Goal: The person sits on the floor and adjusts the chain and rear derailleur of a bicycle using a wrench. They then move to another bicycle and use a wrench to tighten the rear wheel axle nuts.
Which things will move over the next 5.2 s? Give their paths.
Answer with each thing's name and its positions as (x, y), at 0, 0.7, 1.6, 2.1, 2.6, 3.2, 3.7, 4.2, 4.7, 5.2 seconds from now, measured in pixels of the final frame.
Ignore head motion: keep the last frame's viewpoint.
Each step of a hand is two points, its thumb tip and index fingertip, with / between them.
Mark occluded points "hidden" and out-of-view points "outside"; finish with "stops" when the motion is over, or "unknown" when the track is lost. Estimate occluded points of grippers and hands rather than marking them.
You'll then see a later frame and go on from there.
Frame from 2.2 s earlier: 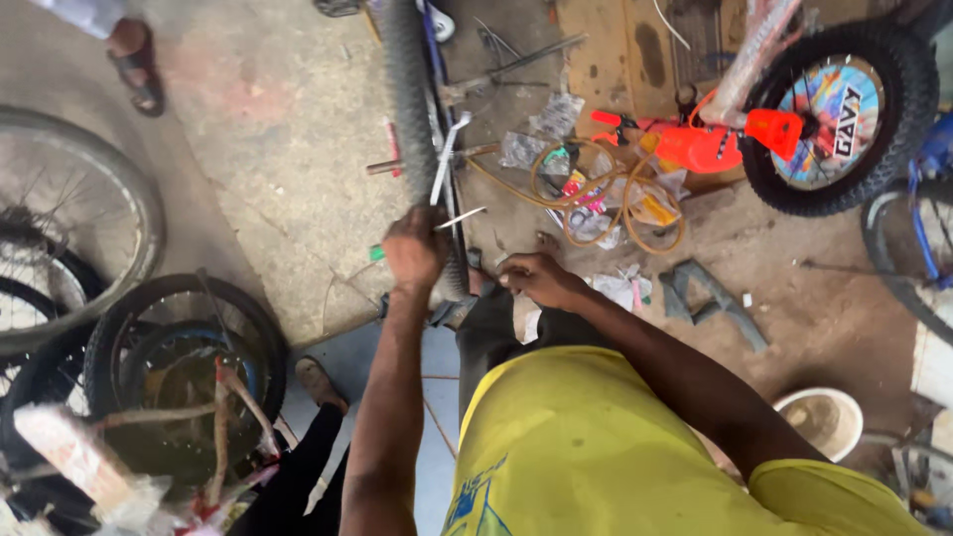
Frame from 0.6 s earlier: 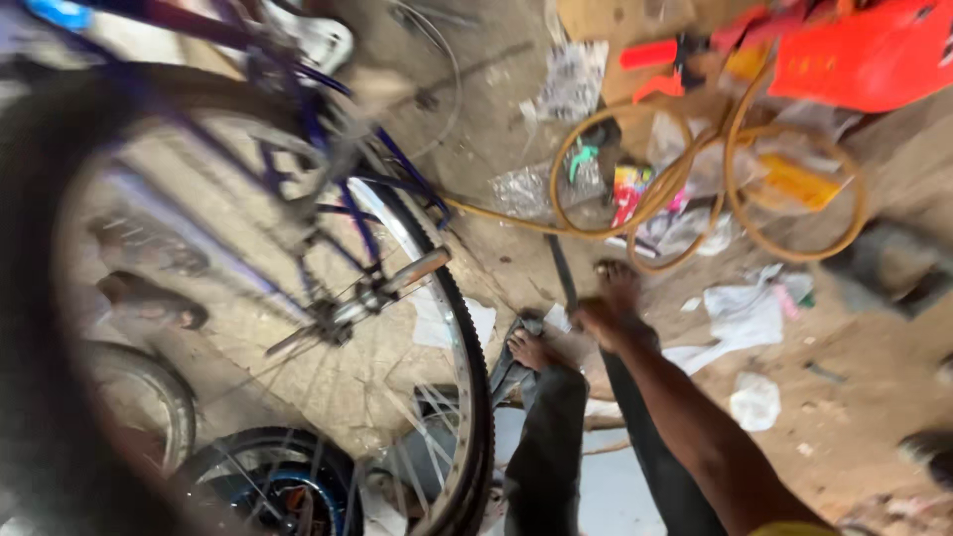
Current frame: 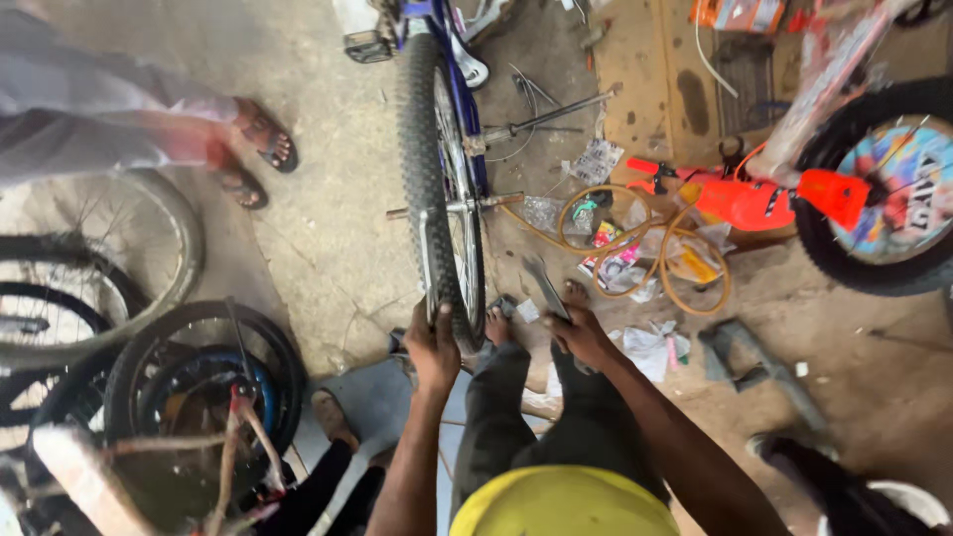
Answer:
bunch of silver wrenches and thin tools: (427, 265) (408, 226) (281, 127) (326, 72) (470, 26) (489, 37) (494, 35) (498, 35) (492, 34) (490, 38)
dark flat wrench: (545, 289) (477, 263) (422, 176) (354, 212) (390, 246) hidden hidden (402, 221) (397, 227) (377, 240)
left hand: (446, 305)/(444, 307) (397, 269)/(401, 269) (254, 163)/(262, 167) (278, 84)/(294, 74) (431, 16)/(452, 9) (459, 24)/(465, 19) stops
right hand: (548, 325)/(544, 321) (477, 265)/(457, 274) (392, 198)/(392, 209) (357, 245)/(364, 242) (381, 253)/(380, 269) (428, 261)/(429, 275) (413, 262)/(412, 275) (394, 269)/(389, 278) (402, 273)/(387, 275) (368, 241)/(356, 235)

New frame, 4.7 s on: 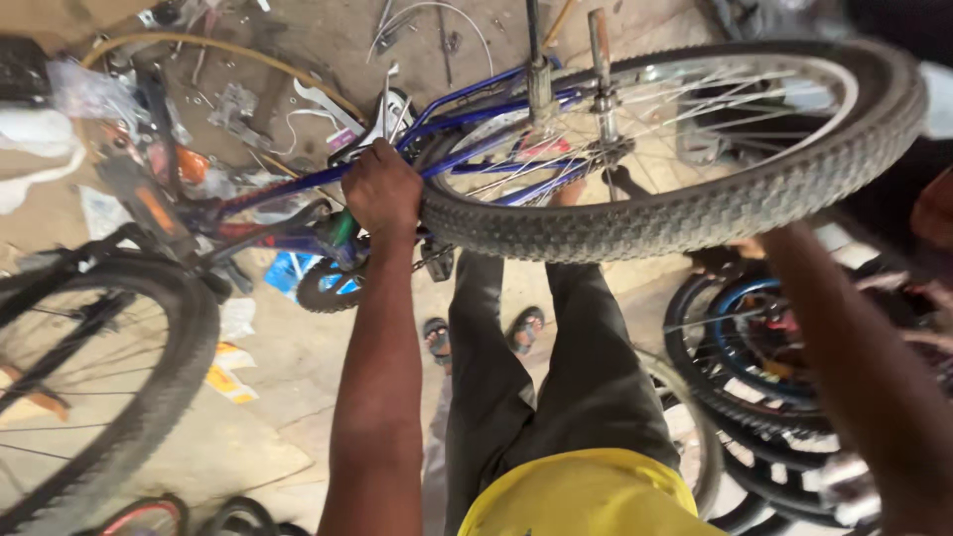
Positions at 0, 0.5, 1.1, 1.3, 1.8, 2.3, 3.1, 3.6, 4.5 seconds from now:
bunch of silver wrenches and thin tools: (387, 107) (394, 108) (402, 106) (394, 108) (403, 110) (405, 112) (572, 273) (587, 231) (587, 231)
dark flat wrench: (631, 188) (661, 216) hidden hidden hidden (598, 228) (620, 184) (614, 181) hidden
left hand: (385, 151)/(382, 152) (387, 150)/(385, 153) (383, 148)/(376, 152) (384, 149)/(375, 153) (388, 144)/(375, 149) (389, 147)/(378, 151) (525, 275)/(529, 272) (531, 220)/(531, 214) (539, 216)/(552, 191)
right hand: (706, 178)/(703, 196) (664, 227)/(657, 242) (492, 238)/(499, 214) (526, 204)/(536, 186) (529, 179)/(537, 176) (629, 203)/(606, 200) (617, 191)/(619, 180) (608, 184)/(616, 172) (591, 183)/(599, 162)

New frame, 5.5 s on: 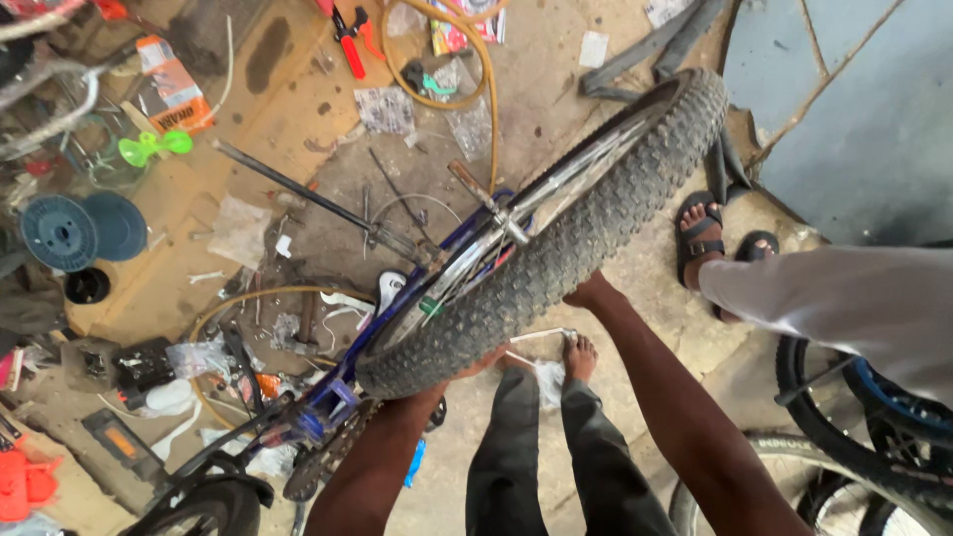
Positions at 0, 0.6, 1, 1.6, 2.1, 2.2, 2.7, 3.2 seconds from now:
left hand: (483, 327)/(478, 296) (492, 331)/(488, 302) (496, 332)/(492, 304) (497, 332)/(488, 319) stops

